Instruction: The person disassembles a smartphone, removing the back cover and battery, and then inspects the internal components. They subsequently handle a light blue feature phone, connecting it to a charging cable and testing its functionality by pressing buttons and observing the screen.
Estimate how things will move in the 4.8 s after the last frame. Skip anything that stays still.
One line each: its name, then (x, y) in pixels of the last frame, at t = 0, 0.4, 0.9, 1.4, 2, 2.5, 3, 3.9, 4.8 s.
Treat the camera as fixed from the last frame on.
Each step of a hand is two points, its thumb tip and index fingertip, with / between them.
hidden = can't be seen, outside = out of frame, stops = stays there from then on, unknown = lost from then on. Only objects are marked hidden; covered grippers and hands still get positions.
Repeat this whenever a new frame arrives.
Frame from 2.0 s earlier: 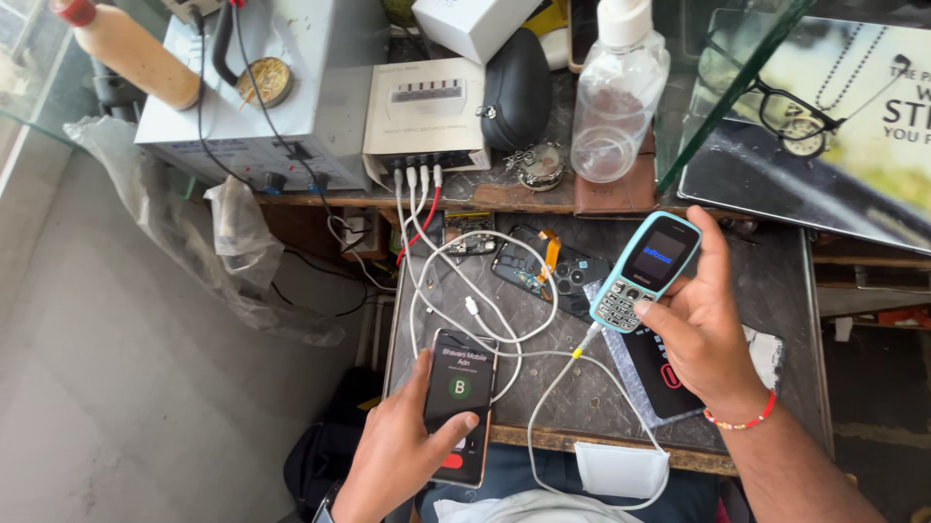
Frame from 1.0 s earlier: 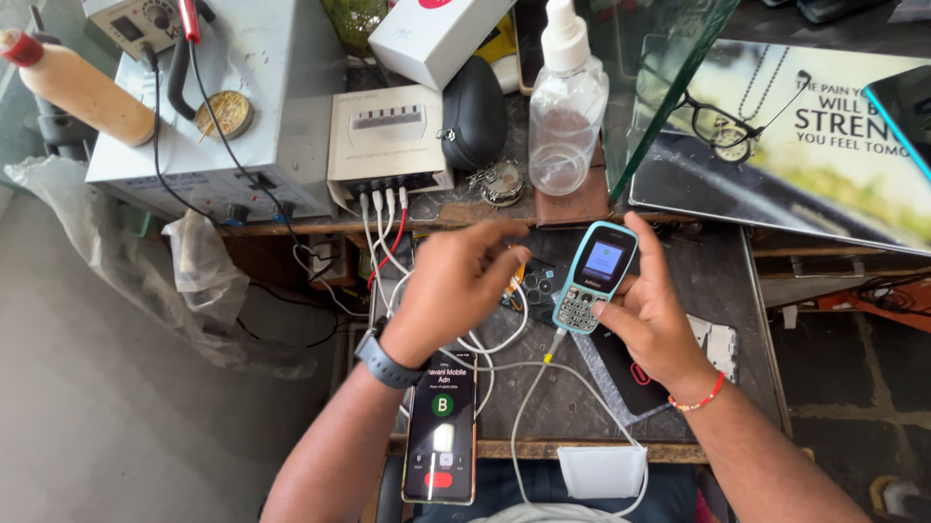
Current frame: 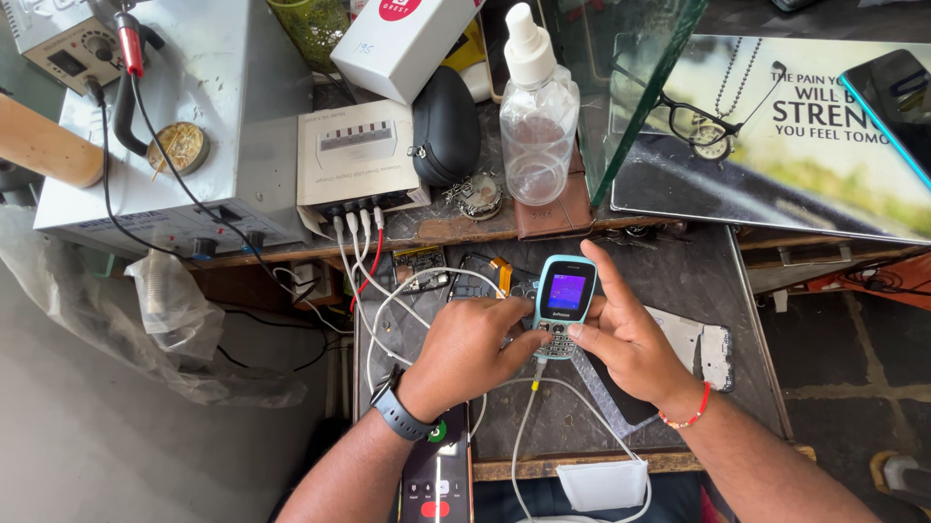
light blue feature phone: (561, 305) (563, 303) (562, 304) (564, 305) (564, 305) (556, 304) (573, 300) (608, 282) (611, 278)
left hand: (547, 340)/(527, 315) (547, 338)/(527, 317) (547, 340)/(528, 318) (549, 341)/(529, 317) (549, 341)/(529, 317) (538, 343)/(520, 318) (544, 349)/(527, 318) (554, 375)/(530, 374) (556, 381)/(532, 367)
right hand: (572, 332)/(585, 245) (573, 331)/(585, 243) (573, 333)/(587, 244) (573, 332)/(586, 245) (575, 334)/(589, 245) (564, 332)/(577, 241) (580, 326)/(601, 236) (613, 309)/(654, 221) (612, 307)/(657, 221)

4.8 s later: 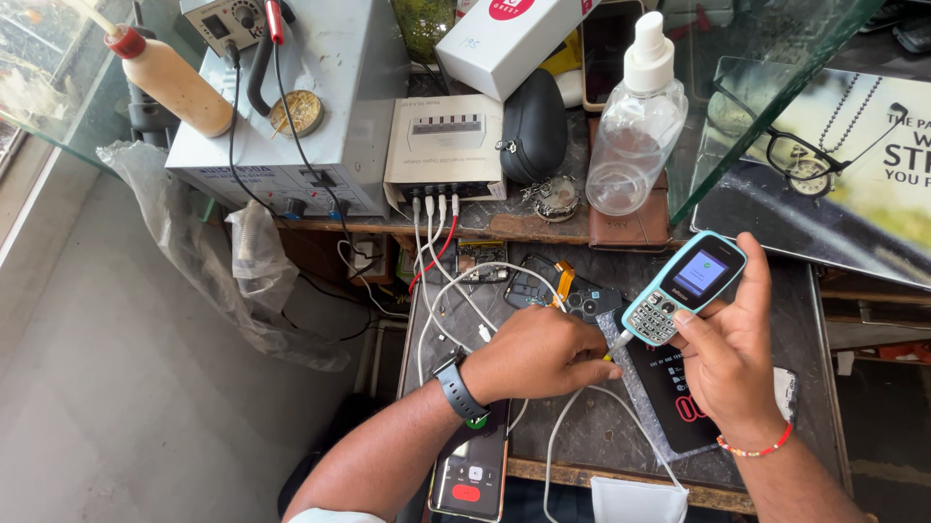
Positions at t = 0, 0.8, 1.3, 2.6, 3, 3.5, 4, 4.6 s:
light blue feature phone: (684, 288) (685, 285) (681, 287) (673, 284) (670, 287) (675, 287) (668, 286) (699, 273)
white charging cable with yellow tag: (579, 391) (578, 385) (575, 383) (605, 370) stops
left hand: (615, 377)/(590, 362) (610, 368)/(587, 362) (606, 369)/(579, 364) (617, 326)/(605, 320) (613, 332)/(588, 330) (616, 331)/(592, 335) (612, 330)/(588, 334) (612, 322)/(617, 305)
right hand: (681, 316)/(743, 237) (684, 314)/(745, 232) (681, 316)/(740, 235) (661, 313)/(734, 248) (657, 317)/(723, 251) (662, 318)/(731, 253) (657, 315)/(716, 252) (697, 293)/(743, 238)

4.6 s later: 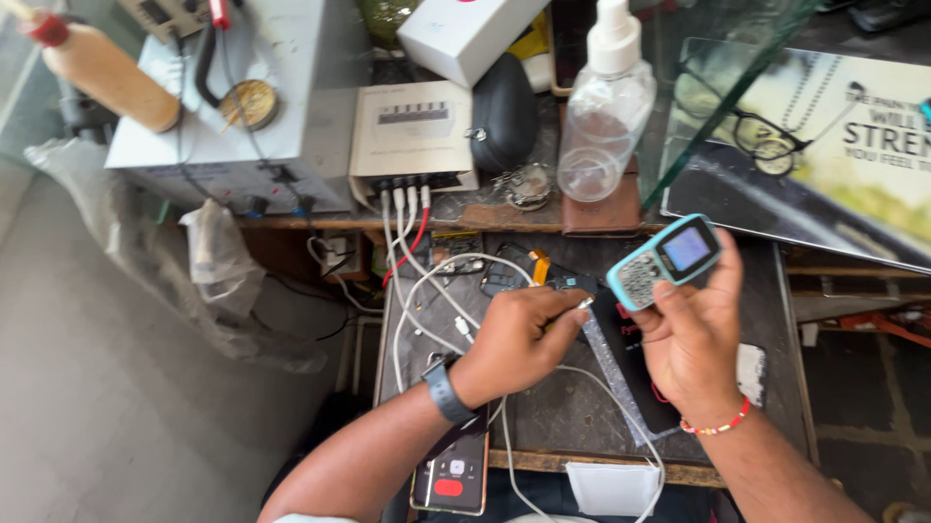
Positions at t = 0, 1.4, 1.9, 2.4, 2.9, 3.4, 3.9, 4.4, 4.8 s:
light blue feature phone: (663, 261) (643, 269) (647, 272) (647, 274) (646, 273) (652, 274) (644, 276) (653, 276) (656, 276)
white charging cable with yellow tag: (570, 369) (568, 359) (567, 359) (567, 359) (563, 363) (564, 366) (576, 361) (589, 360) (583, 365)
left hand: (580, 316)/(584, 297) (578, 318)/(579, 303) (579, 317)/(573, 287) (565, 296)/(565, 280) (579, 326)/(570, 315) (590, 337)/(574, 330) (591, 329)/(573, 336) (599, 331)/(582, 336) (599, 334)/(582, 336)
right hand: (662, 282)/(705, 224) (627, 300)/(692, 231) (633, 300)/(710, 228) (637, 303)/(708, 231) (641, 298)/(706, 225) (643, 302)/(710, 226) (638, 303)/(700, 226) (651, 302)/(708, 226) (652, 303)/(708, 228)

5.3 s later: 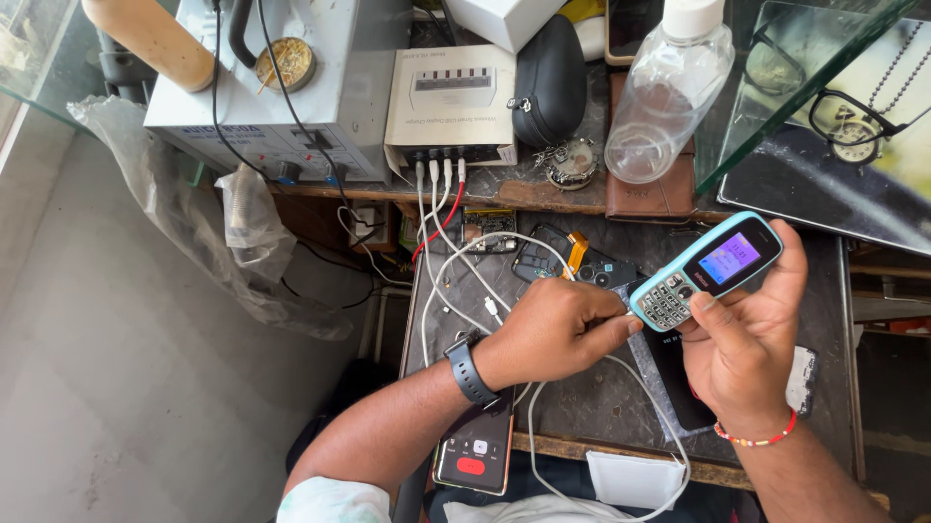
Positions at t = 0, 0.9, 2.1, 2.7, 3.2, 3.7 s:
light blue feature phone: (706, 272) (702, 270) (683, 272) (736, 260) (699, 265) (701, 264)
left hand: (636, 327)/(617, 326) (637, 323)/(613, 326) (616, 310)/(603, 300) (609, 296)/(612, 276) (626, 307)/(631, 282) (621, 307)/(629, 281)
right hand: (699, 296)/(767, 226) (704, 293)/(774, 225) (668, 295)/(728, 228) (725, 276)/(793, 220) (699, 281)/(746, 216) (689, 285)/(753, 217)

